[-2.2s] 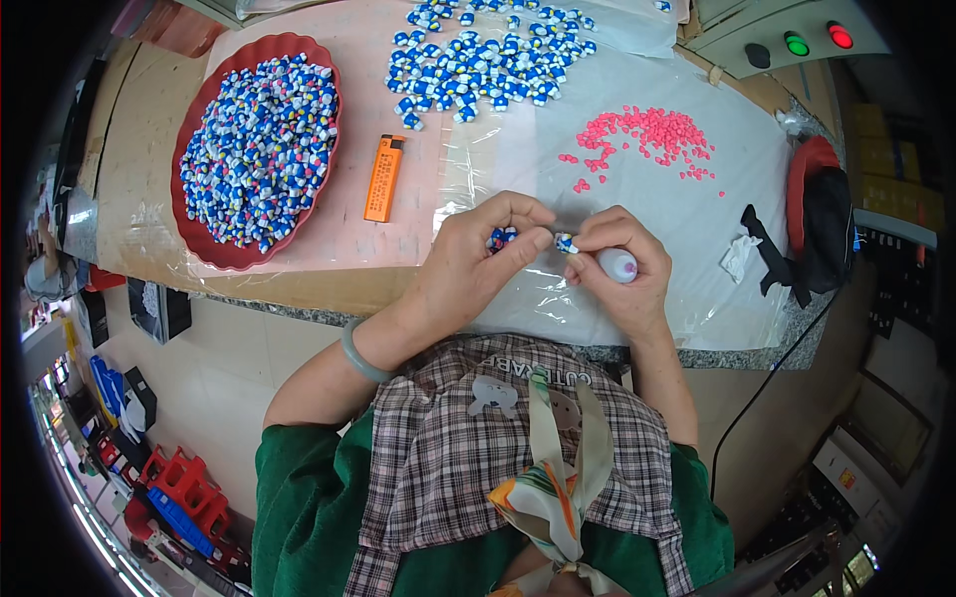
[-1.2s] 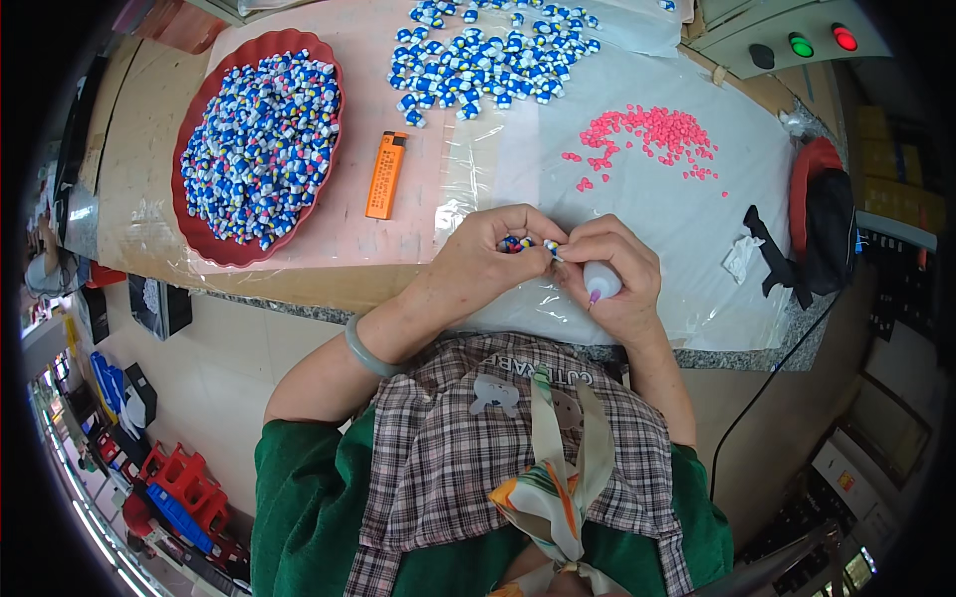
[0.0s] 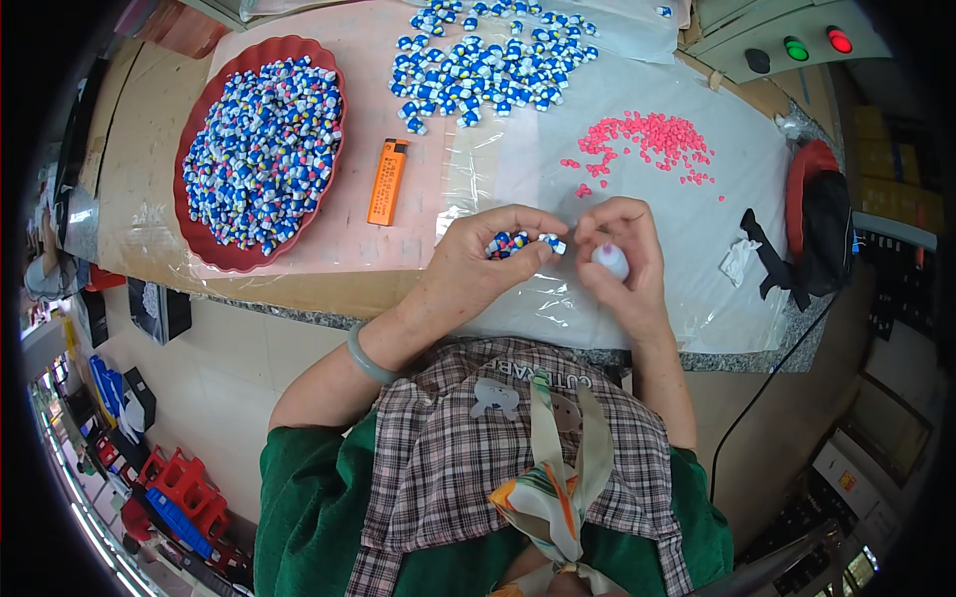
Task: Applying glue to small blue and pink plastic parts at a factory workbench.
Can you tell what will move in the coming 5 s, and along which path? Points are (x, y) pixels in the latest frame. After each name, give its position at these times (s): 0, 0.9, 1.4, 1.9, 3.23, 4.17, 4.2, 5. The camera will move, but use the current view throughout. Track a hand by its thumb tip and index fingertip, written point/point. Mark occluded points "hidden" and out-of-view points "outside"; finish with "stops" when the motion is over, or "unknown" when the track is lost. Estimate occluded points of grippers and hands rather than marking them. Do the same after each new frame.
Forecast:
small glue bottle with purple nozzle: (609, 263) (663, 241) (646, 265) (637, 269) (623, 196) (624, 202) (628, 203) (606, 247)
handful of blue, white and pink plastic parts: (506, 245) (504, 249) (510, 253) (508, 255) (508, 254) (508, 255) (509, 254) (520, 263)
right hand: (578, 256)/(590, 233) (659, 241)/(676, 205) (649, 268)/(672, 217) (626, 274)/(659, 224) (618, 195)/(617, 176) (613, 205)/(619, 187) (613, 206)/(619, 190) (568, 259)/(584, 251)

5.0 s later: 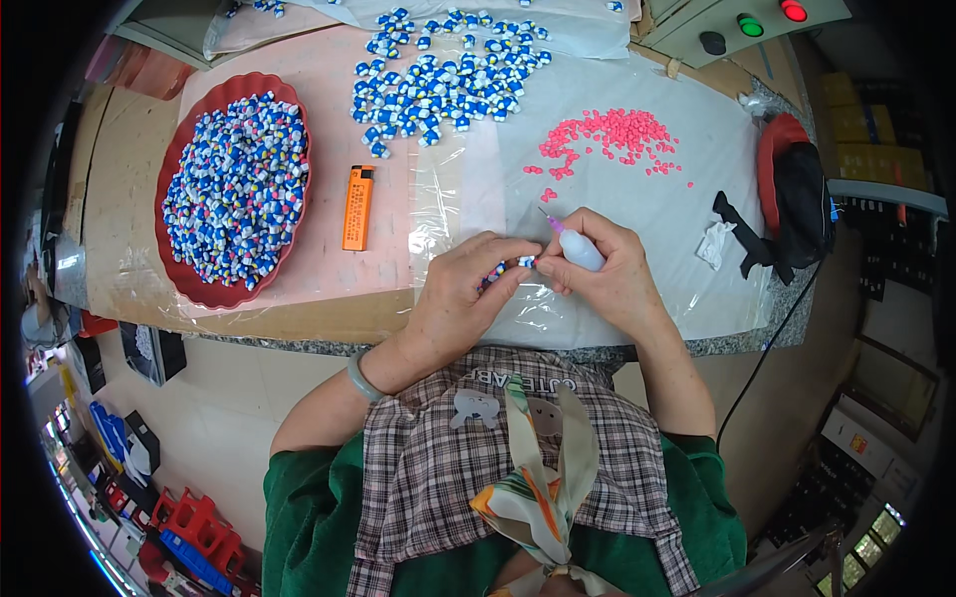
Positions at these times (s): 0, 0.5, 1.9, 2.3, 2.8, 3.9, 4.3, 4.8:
small glue bottle with purple nozzle: (578, 248) (581, 242) (602, 226) (602, 231) (630, 226) (615, 265) (605, 267) (612, 219)
blue and white plastic part: hidden hidden hidden hidden (496, 226) (524, 254) (521, 256) (507, 254)
left hand: (523, 272)/(534, 247) (524, 270)/(532, 247) (309, 158)/(311, 132) (432, 169)/(445, 146) (489, 235)/(505, 214) (519, 270)/(526, 242) (516, 270)/(525, 243) (501, 269)/(508, 243)
right hand: (542, 264)/(557, 254) (542, 264)/(554, 253) (571, 236)/(575, 228) (570, 240)/(576, 231) (624, 228)/(626, 207) (617, 264)/(629, 217) (601, 267)/(623, 222) (592, 229)/(607, 201)

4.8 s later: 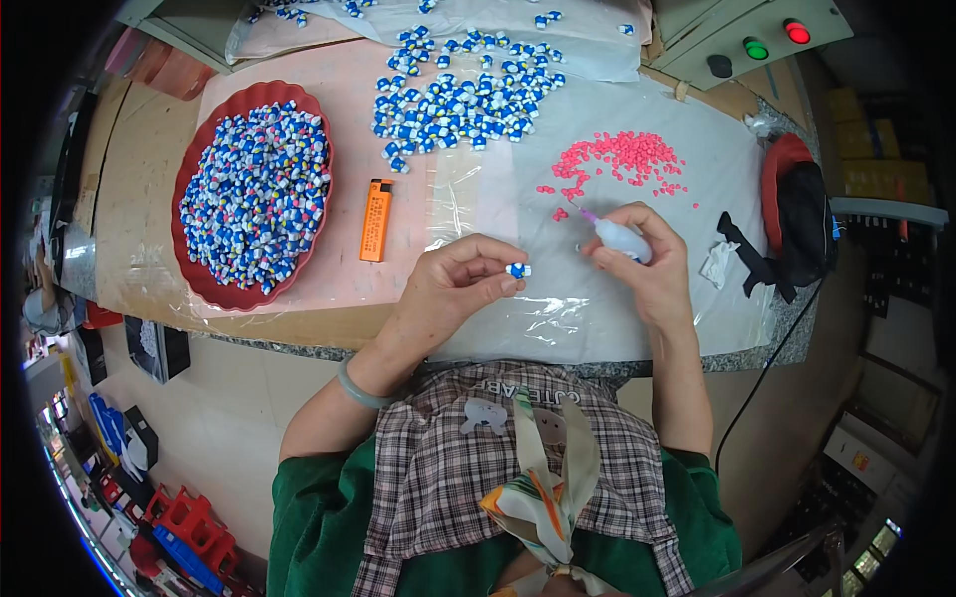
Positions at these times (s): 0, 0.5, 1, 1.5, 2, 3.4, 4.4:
small glue bottle with purple nozzle: (620, 239) (585, 221) (602, 237) (585, 263) (580, 260) (631, 251) (631, 278)
blue and white plastic part: (518, 270) (524, 273) (522, 269) (528, 274) (529, 266) hidden (485, 272)
blue and white plastic part: hidden hidden hidden hidden hidden (525, 241) (537, 264)
left hand: (512, 284)/(520, 259) (518, 285)/(525, 262) (516, 282)/(522, 254) (521, 283)/(534, 261) (524, 274)/(533, 254) (513, 240)/(530, 225) (526, 277)/(533, 255)
right hand: (601, 247)/(615, 221) (576, 225)/(577, 202) (571, 244)/(580, 236) (544, 276)/(558, 266) (540, 266)/(556, 251) (617, 255)/(617, 229) (632, 281)/(653, 225)

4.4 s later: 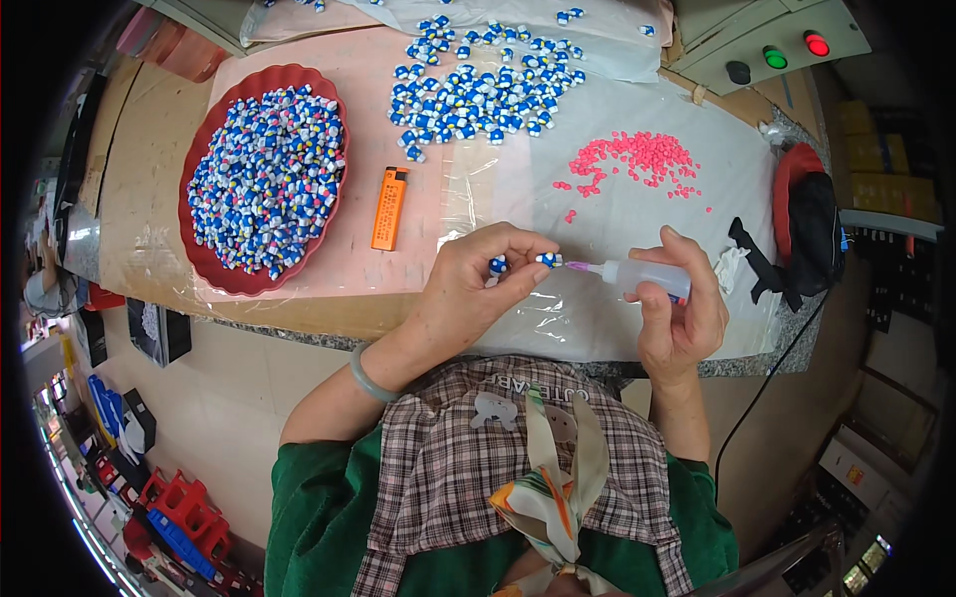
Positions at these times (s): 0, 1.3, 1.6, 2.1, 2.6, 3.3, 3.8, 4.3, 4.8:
small glue bottle with purple nozzle: (645, 278) (603, 222) (586, 218) (613, 244) (597, 256) (605, 247) (632, 248) (632, 249) (624, 243)
blue and white plastic part: (497, 266) (478, 264) (479, 264) (485, 266) (492, 267) (501, 268) hidden hidden hidden
blue and white plastic part: (550, 260) (525, 256) (528, 257) (532, 253) (540, 262) (545, 257) hidden hidden hidden
left hand: (538, 273)/(547, 251) (517, 269)/(527, 246) (519, 269)/(529, 247) (529, 267)/(532, 246) (532, 274)/(541, 250) (541, 270)/(547, 248) (509, 151)/(521, 132) (530, 135)/(533, 128) (530, 152)/(529, 136)
right hand: (646, 281)/(670, 226) (592, 224)/(595, 206) (589, 226)/(583, 203) (575, 254)/(583, 247) (554, 268)/(570, 255) (567, 256)/(582, 237) (599, 247)/(605, 245) (597, 248)/(604, 247) (591, 246)/(599, 244)

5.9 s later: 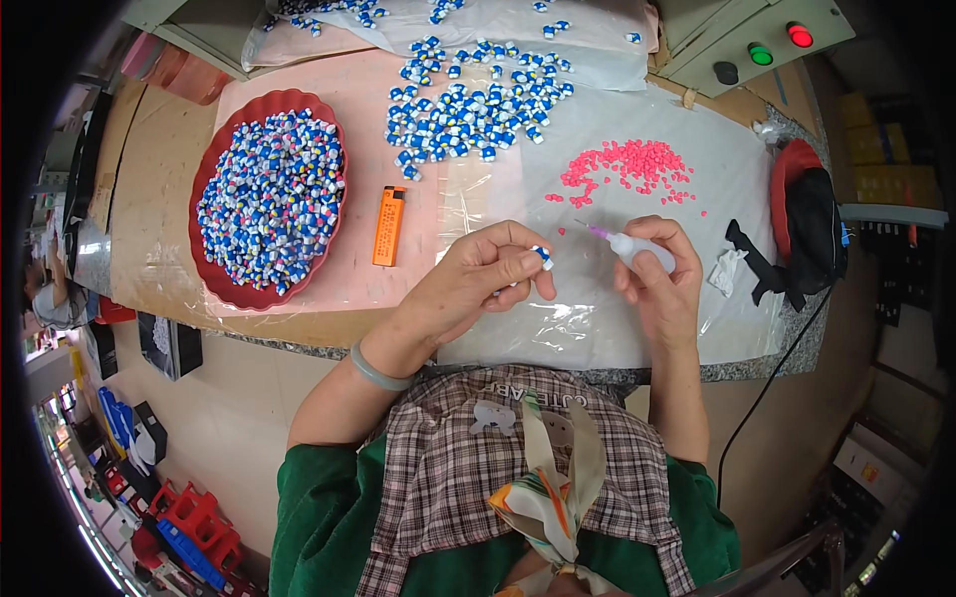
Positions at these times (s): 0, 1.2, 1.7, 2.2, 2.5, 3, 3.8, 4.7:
small glue bottle with purple nozzle: (639, 251) (637, 285) (625, 287) (640, 239) (589, 238) (579, 231) (583, 271) (616, 255)
blue and white plastic part: (541, 257) hidden (546, 270) (525, 268) (517, 281) (516, 285) (532, 278) hidden
handful of blue, white and pink plastic parts: hidden hidden (500, 278) (481, 278) (474, 291) (475, 293) (499, 291) hidden
right hand: (636, 253)/(638, 226) (632, 285)/(657, 231) (613, 287)/(643, 236) (619, 254)/(637, 233) (588, 242)/(588, 222) (591, 240)/(577, 217) (547, 284)/(560, 265) (579, 255)/(589, 253)

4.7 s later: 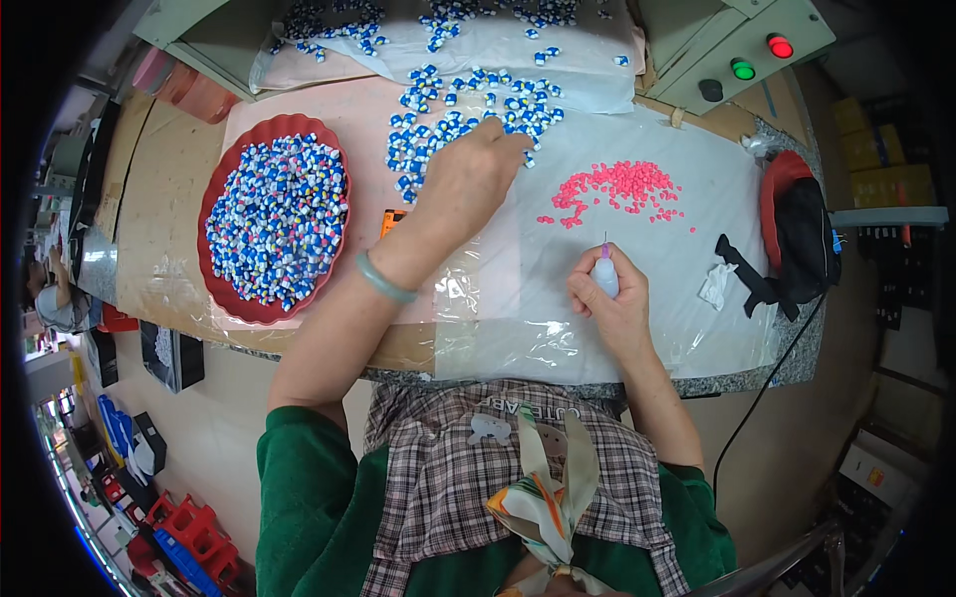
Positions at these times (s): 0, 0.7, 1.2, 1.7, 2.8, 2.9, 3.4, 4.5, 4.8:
small glue bottle with purple nozzle: (605, 273) (612, 271) (636, 264) (642, 280) (618, 300) (624, 298) (624, 241) (590, 278) (585, 281)
blue and white plastic part: (529, 158) (528, 235) (530, 281) (535, 281) (538, 286) stops
handful of blue, white and pink plastic parts: hidden (497, 228) (498, 254) (500, 284) (495, 294) (492, 294) (486, 294) (490, 297) (496, 302)
left hand: (516, 158)/(523, 150) (519, 226)/(531, 225) (518, 261)/(538, 270) (531, 288)/(544, 270) (532, 296)/(542, 274) (531, 296)/(541, 274) (520, 298)/(531, 278) (526, 299)/(532, 278) (529, 303)/(535, 279)
right hand: (570, 274)/(579, 272) (617, 272)/(614, 258) (631, 262)/(640, 234) (652, 274)/(655, 235) (608, 305)/(635, 257) (613, 303)/(637, 258) (604, 240)/(612, 216) (554, 290)/(567, 283) (546, 295)/(559, 284)

